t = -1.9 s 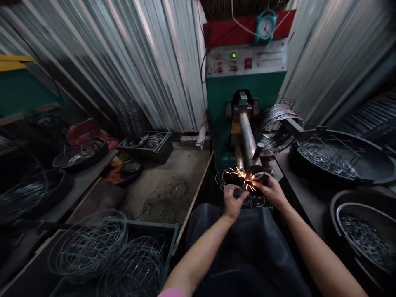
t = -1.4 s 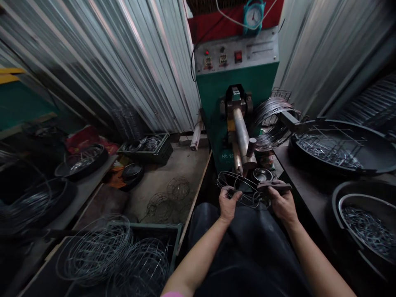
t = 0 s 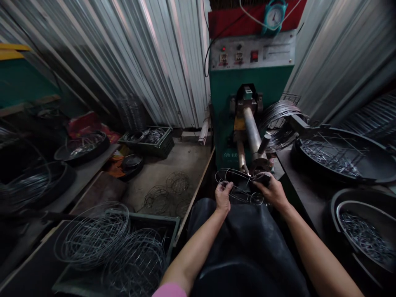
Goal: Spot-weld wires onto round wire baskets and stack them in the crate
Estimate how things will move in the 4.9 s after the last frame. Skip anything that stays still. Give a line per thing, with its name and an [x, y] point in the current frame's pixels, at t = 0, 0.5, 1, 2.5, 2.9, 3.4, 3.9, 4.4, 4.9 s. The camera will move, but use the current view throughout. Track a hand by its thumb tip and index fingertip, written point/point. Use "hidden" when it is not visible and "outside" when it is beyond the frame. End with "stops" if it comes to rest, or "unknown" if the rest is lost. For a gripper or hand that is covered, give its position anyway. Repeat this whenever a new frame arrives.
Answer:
round wire basket: [240, 186] [244, 185] [246, 185] [250, 186] [245, 187] [242, 186] [246, 186] [247, 187] [245, 191]
flat dark metal hand tool: [262, 178] [270, 177] [284, 189] [279, 181] [272, 183] [262, 180] [265, 172] [286, 194] [266, 185]
left hand: [231, 183]/[228, 183] [232, 185]/[228, 182] [248, 188]/[239, 183] [248, 186]/[240, 184] [236, 185]/[230, 187] [231, 183]/[227, 185] [231, 181]/[229, 184] [257, 192]/[246, 187] [243, 189]/[238, 191]
right hand: [254, 181]/[257, 176] [266, 177]/[268, 174] [274, 189]/[274, 186] [272, 180]/[270, 177] [266, 185]/[266, 183] [256, 181]/[256, 177] [263, 174]/[263, 171] [278, 193]/[276, 190] [260, 187]/[261, 184]

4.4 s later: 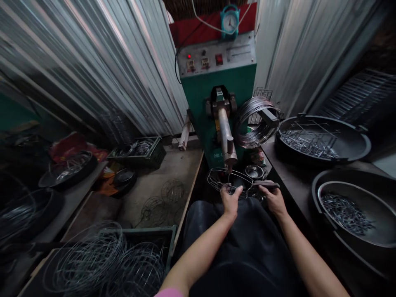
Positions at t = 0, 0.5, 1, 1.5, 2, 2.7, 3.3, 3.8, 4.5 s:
round wire basket: [231, 183] [228, 188] [226, 184] [226, 181] [226, 184] [226, 181] [229, 183] [235, 181] [223, 181]
flat dark metal hand tool: [267, 185] [245, 179] [240, 169] [265, 172] [250, 175] [241, 166] [263, 181] [254, 185] [242, 175]
left hand: [240, 187]/[231, 184] [226, 186]/[223, 189] [223, 180]/[221, 184] [219, 182]/[218, 185] [210, 185]/[215, 187] [211, 180]/[217, 186] [239, 189]/[232, 188] [240, 189]/[238, 188] [232, 184]/[229, 186]
right hand: [258, 185]/[258, 182] [239, 181]/[241, 179] [232, 173]/[235, 171] [257, 172]/[259, 170] [243, 178]/[243, 174] [233, 171]/[236, 169] [256, 181]/[256, 179] [247, 187]/[248, 183] [235, 177]/[238, 174]

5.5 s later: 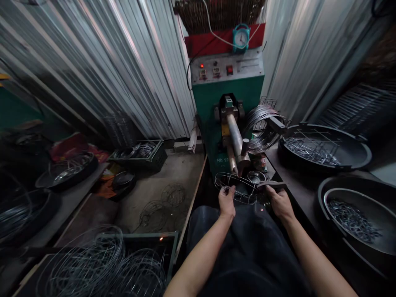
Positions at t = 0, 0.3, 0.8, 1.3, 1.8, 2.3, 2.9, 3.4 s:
flat dark metal hand tool: [272, 186] [259, 182] [249, 174] [280, 185] [286, 187] [292, 200] [275, 218] [296, 232]
left hand: [235, 186]/[231, 189] [229, 184]/[225, 189] [223, 180]/[223, 185] [238, 191]/[226, 186] [236, 189]/[227, 187] [227, 186]/[224, 188] [226, 182]/[226, 187] [224, 180]/[224, 184]
right hand: [264, 185]/[262, 183] [253, 185]/[253, 183] [244, 176]/[245, 173] [272, 182]/[271, 179] [279, 186]/[279, 181] [284, 198]/[282, 195] [268, 218]/[266, 215] [288, 232]/[286, 226]

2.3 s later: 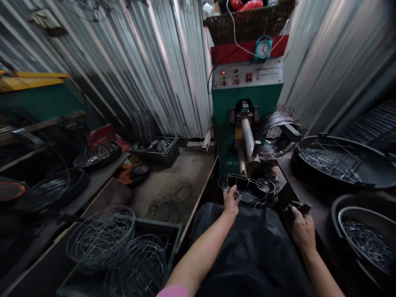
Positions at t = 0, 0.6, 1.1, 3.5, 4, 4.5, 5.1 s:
round wire basket: [244, 191] [245, 189] [247, 189] hidden [213, 210] [217, 198] [231, 216]
flat dark metal hand tool: [300, 209] [280, 225] [302, 243] hidden hidden hidden hidden
right hand: [291, 206]/[290, 203] [273, 224]/[272, 222] [293, 242]/[292, 236] [277, 253]/[277, 241] [280, 252]/[280, 238] [276, 237]/[276, 228] [251, 244]/[250, 240]

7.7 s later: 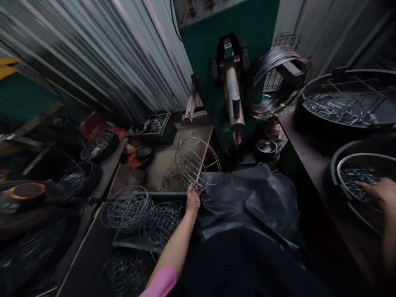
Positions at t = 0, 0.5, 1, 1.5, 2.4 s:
round wire basket: [197, 164] [185, 168] [193, 171] [186, 168] [155, 149]
left hand: [191, 184]/[196, 184] [185, 186]/[190, 185] [191, 187]/[194, 187] [185, 184]/[188, 185] [157, 179]/[162, 174]

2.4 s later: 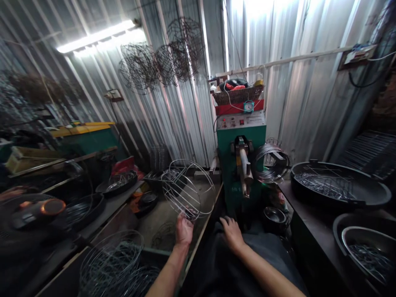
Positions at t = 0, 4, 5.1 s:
round wire basket: [188, 189] [216, 229] [212, 215]
left hand: [182, 214]/[185, 211] [214, 253]/[215, 248] [206, 240]/[211, 241]

